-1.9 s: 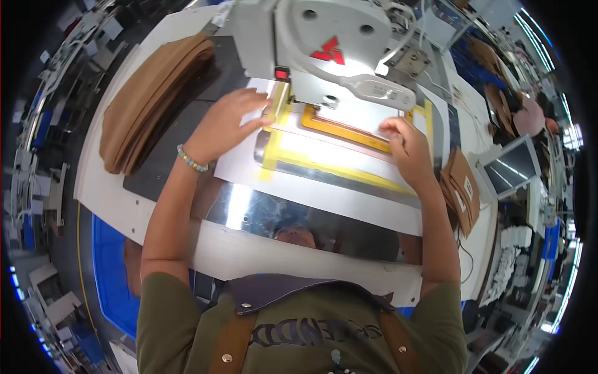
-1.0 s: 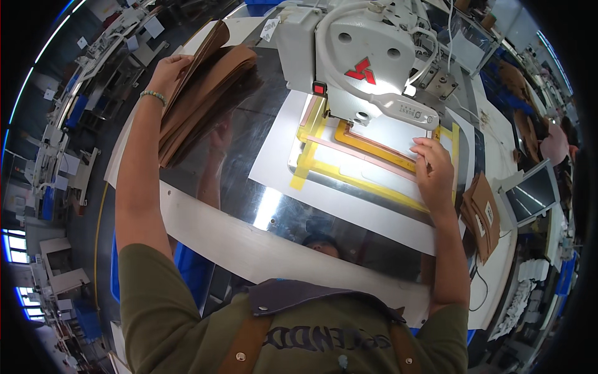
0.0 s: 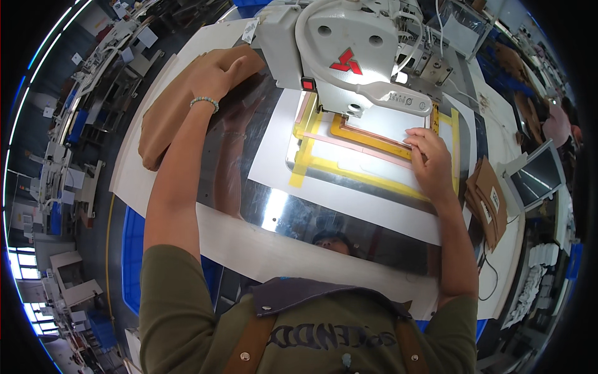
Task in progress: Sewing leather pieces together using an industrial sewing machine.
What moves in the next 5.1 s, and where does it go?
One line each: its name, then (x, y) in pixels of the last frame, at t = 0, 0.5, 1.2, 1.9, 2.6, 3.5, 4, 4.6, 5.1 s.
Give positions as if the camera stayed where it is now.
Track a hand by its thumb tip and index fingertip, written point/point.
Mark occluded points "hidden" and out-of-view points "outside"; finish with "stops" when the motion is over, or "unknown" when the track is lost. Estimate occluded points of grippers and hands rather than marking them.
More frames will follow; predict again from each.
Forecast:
large brown leather panel: (182, 93) (185, 91) (173, 90) (135, 80) (182, 118) (220, 139) (244, 124) (265, 115) (265, 116)
left hand: (240, 69)/(221, 74) (225, 87)/(219, 78) (211, 67)/(213, 69) (109, 58)/(109, 60) (217, 136)/(210, 143) (200, 179)/(198, 169) (182, 172)/(185, 162) (198, 151)/(203, 141) (194, 152)/(192, 142)
right hand: (416, 147)/(409, 142) (414, 147)/(407, 143) (264, 161)/(243, 145) (215, 121)/(189, 101) (246, 122)/(252, 108) (270, 181)/(270, 178) (309, 154)/(307, 154) (333, 158)/(335, 156) (318, 154)/(317, 147)

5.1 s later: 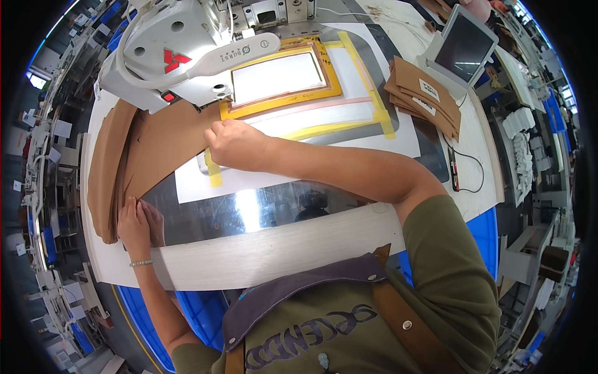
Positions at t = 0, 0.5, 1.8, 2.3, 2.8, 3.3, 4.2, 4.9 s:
large brown leather panel: (168, 140) (171, 136) (168, 136) (193, 124) (270, 79) (275, 76) (274, 80) (276, 80)
left hand: (137, 204)/(132, 197) (138, 201)/(134, 191) (138, 196)/(133, 187) (156, 181)/(152, 168) (199, 153)/(197, 130) (202, 137)/(199, 116) (201, 106)/(200, 103) (200, 151)/(201, 126)
right hand: (230, 144)/(226, 139) (229, 147)/(228, 141) (228, 145)/(226, 141) (269, 132)/(267, 129) (346, 109)/(344, 109) (358, 98)/(355, 84) (357, 116)/(354, 90) (363, 119)/(367, 92)

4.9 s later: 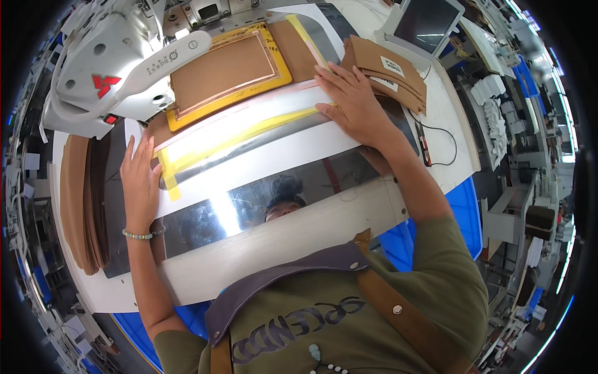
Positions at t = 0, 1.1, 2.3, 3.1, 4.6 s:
large brown leather panel: (224, 77) (215, 82) (301, 56) stops
small brown leather pocket with white label: (389, 65) (389, 65) (383, 61) (381, 57) (211, 85)
left hand: (156, 165)/(153, 138) (157, 162)/(147, 137) (155, 166)/(151, 142) (196, 152)/(194, 119) (173, 100)/(180, 85)
right hand: (319, 105)/(321, 76) (323, 102)/(317, 76) (395, 55)/(394, 46) (386, 54)/(395, 59) (211, 78)/(208, 80)

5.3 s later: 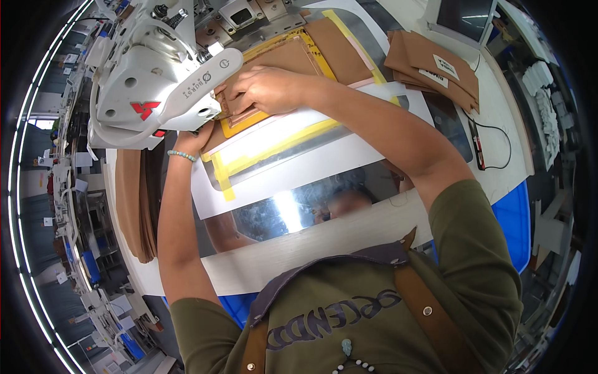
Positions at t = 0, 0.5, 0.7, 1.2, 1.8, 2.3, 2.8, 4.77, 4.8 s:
large brown leather panel: (341, 54) (341, 54) (341, 54) (341, 54) (341, 54) (287, 127) (288, 124) (227, 156) (224, 158)
small brown leather pocket with white label: (276, 67) (274, 67) (274, 64) (271, 82) (277, 120) (284, 121) (285, 121) (214, 155) (213, 156)
left hand: (211, 115)/(213, 102) (221, 97)/(224, 86) (213, 100)/(217, 91) (205, 113)/(204, 105) (196, 148)/(201, 139) (242, 154)/(248, 136) (258, 148)/(258, 123) (252, 144)/(248, 125) (251, 144)/(247, 125)
right hand: (254, 105)/(236, 114) (256, 107)/(241, 111) (254, 108)/(239, 113) (251, 100)/(242, 100) (257, 115)/(245, 118) (331, 98)/(312, 91) (338, 103)/(320, 92) (282, 122)/(270, 120) (284, 121)/(271, 119)

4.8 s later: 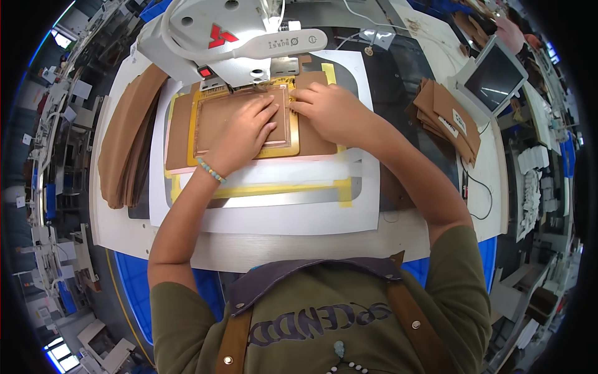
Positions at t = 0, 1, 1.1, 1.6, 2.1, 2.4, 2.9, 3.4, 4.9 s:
large brown leather panel: (245, 126) (243, 121) (244, 121) (242, 116) (240, 99) (242, 91) (242, 92) (231, 92) (303, 69)
small brown leather pocket with white label: (236, 120) (230, 121) (231, 122) (231, 116) (229, 99) (230, 93) (235, 92) (227, 90) (303, 69)
thin white strip: hidden (349, 146) (349, 146) (349, 146) (349, 146) (349, 146) (349, 146) (311, 112) (368, 113)
left hand: (273, 124)/(276, 106) (244, 155)/(255, 134) (247, 159)/(257, 136) (248, 159)/(260, 133) (250, 136)/(261, 114) (250, 123)/(260, 101) (236, 109)/(239, 97) (172, 114)/(173, 98) (230, 79)/(223, 72)
right hand: (311, 116)/(300, 109) (342, 99)/(332, 93) (342, 100)/(332, 94) (339, 100)/(331, 93) (343, 96)/(335, 92) (345, 96)/(335, 92) (343, 94)/(334, 89) (308, 123)/(304, 105) (358, 111)/(360, 105)

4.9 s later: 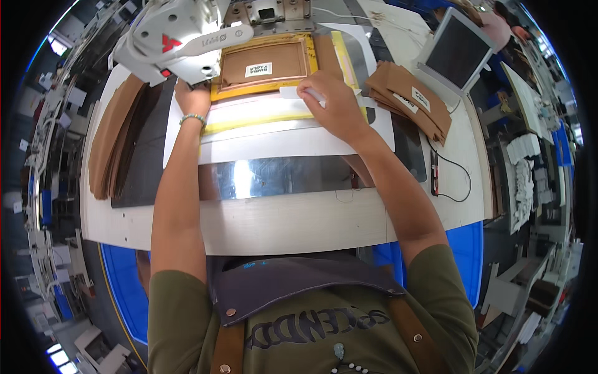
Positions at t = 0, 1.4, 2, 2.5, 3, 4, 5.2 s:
large brown leather panel: (262, 67) (156, 283) stops
small brown leather pocket with white label: (260, 67) (162, 292) (154, 284) hidden hidden hidden hidden
thin white strip: (299, 93) (314, 96) (308, 54) (247, 77) (237, 77) (265, 84) hidden
left hand: (199, 83)/(192, 76) (176, 297)/(160, 304) (95, 237)/(92, 236) (222, 125)/(218, 101) (227, 123)/(222, 97) (222, 121)/(219, 97) (123, 104)/(123, 104)
right hand: (301, 96)/(304, 91) (316, 90)/(316, 88) (323, 54)/(321, 51) (256, 83)/(252, 83) (252, 79)/(249, 79) (308, 77)/(305, 81) (423, 100)/(414, 94)

